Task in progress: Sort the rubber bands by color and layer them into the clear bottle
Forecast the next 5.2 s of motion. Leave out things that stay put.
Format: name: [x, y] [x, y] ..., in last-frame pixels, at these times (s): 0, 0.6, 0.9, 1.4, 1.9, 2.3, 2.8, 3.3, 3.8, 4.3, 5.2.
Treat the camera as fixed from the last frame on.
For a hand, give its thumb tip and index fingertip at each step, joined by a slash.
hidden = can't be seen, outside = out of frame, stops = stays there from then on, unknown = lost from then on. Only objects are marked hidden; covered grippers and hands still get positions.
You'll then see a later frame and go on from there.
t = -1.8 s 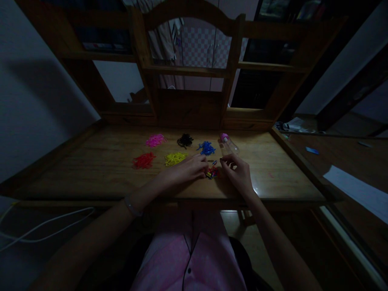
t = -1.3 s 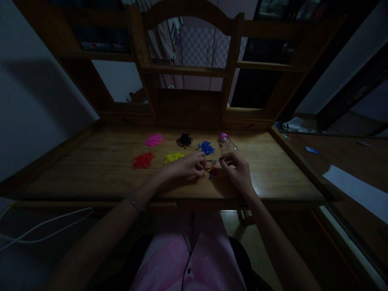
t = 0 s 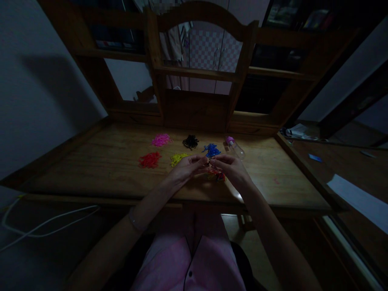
black rubber band: [208, 161] [192, 138] hidden hidden hidden hidden hidden hidden hidden hidden hidden
small bunch of red rubber bands: hidden hidden hidden hidden hidden hidden [220, 175] [217, 174] [216, 170] [221, 164] [218, 160]
left hand: [208, 160]/[207, 164] [205, 171]/[207, 180] stops
right hand: [213, 161]/[212, 159] [197, 140]/[192, 137] [195, 148]/[187, 148] [203, 144]/[196, 143] [216, 173]/[212, 169] [215, 170]/[214, 168] [226, 172]/[223, 172] [220, 176]/[219, 174] [221, 172]/[220, 171] [221, 163]/[220, 162] [221, 161]/[217, 158]

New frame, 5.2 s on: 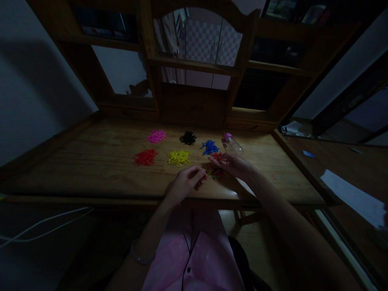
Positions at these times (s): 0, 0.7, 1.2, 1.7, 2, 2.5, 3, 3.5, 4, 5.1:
small bunch of red rubber bands: [216, 157] [211, 153] [148, 154] hidden hidden hidden hidden hidden hidden hidden
left hand: [205, 170]/[206, 177] [205, 171]/[206, 178] [205, 183]/[208, 187] [207, 185]/[209, 189] [206, 182]/[208, 187] [205, 173]/[207, 172] [202, 170]/[204, 168] [200, 171]/[203, 168] [195, 181]/[196, 184] [194, 179]/[195, 183]
right hand: [220, 158]/[215, 155] [213, 152]/[211, 150] [154, 153]/[151, 152] [149, 143]/[148, 144] [178, 131]/[175, 135] [218, 166]/[217, 163] [213, 169]/[209, 164] [212, 173]/[207, 172] [194, 156]/[191, 154] [223, 163]/[219, 157]

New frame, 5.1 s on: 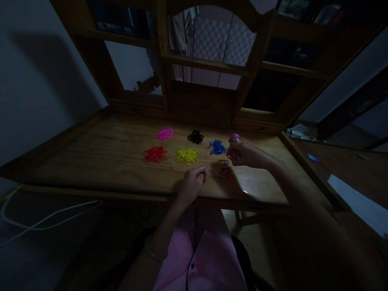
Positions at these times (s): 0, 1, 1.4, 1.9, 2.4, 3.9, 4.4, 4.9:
left hand: [202, 178]/[204, 182] [203, 178]/[204, 182] [203, 178]/[204, 182] [203, 178]/[204, 182] [205, 178]/[207, 183] [205, 180]/[206, 184] [205, 179]/[206, 183] [213, 176]/[216, 177]
right hand: [231, 163]/[227, 158] [235, 166]/[233, 165] [234, 170]/[230, 169] [234, 162]/[231, 161] [162, 152]/[160, 151] [234, 175]/[233, 171] [239, 176]/[237, 174] [229, 178]/[222, 179]

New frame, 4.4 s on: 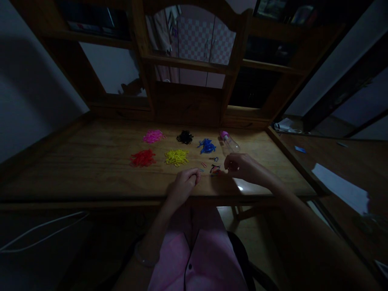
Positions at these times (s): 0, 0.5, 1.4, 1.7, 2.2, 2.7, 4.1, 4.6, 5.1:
black rubber band: hidden hidden hidden hidden [217, 167] [217, 167] hidden [211, 157] [184, 131]
left hand: [196, 179]/[196, 183] [203, 175]/[206, 175] [216, 175]/[217, 173] [213, 171]/[213, 171] [204, 146]/[203, 145] [216, 158]/[218, 158] unknown
right hand: [229, 172]/[226, 170] [220, 175]/[212, 176] [221, 175]/[219, 172] [222, 175]/[221, 173] [227, 169]/[226, 168] [229, 167]/[228, 166] stops

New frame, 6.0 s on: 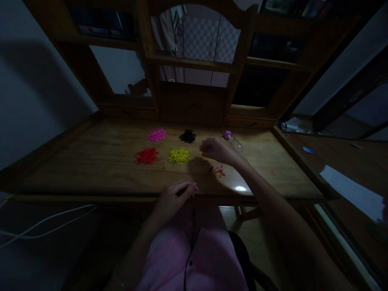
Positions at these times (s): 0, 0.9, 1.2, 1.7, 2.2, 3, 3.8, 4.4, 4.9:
pink rubber band: [205, 164] [205, 164] [188, 153] [160, 136] hidden hidden hidden hidden hidden
blue rubber band: [203, 170] [203, 170] [203, 170] [203, 170] [203, 160] [209, 142] hidden hidden hidden
black rubber band: [211, 169] [211, 169] [211, 169] [211, 169] [211, 169] [211, 169] [205, 158] hidden hidden
left hand: [194, 185]/[197, 193] [194, 183]/[197, 192] [194, 183]/[195, 194] [193, 184]/[193, 193] [193, 184]/[198, 191] [194, 183]/[196, 192] [194, 183]/[197, 190] [194, 184]/[197, 191] [204, 179]/[205, 182]

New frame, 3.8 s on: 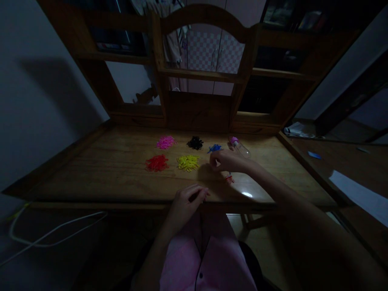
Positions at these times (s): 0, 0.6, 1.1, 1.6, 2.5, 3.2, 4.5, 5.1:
small bunch of red rubber bands: [229, 179] [229, 179] [229, 179] [229, 179] [229, 179] [228, 179] [228, 175] [189, 152]
left hand: [206, 190]/[209, 197] [206, 191]/[209, 198] [215, 186]/[216, 189] [227, 182]/[229, 177] [225, 180]/[227, 179] [225, 180]/[227, 178] [227, 176]/[227, 176] [190, 154]/[190, 153]
right hand: [216, 167]/[214, 166] [215, 143]/[212, 142] [234, 179]/[227, 173] [238, 183]/[233, 172] [241, 183]/[234, 182] [236, 182]/[232, 180] [235, 175]/[232, 175] [244, 173]/[243, 172]

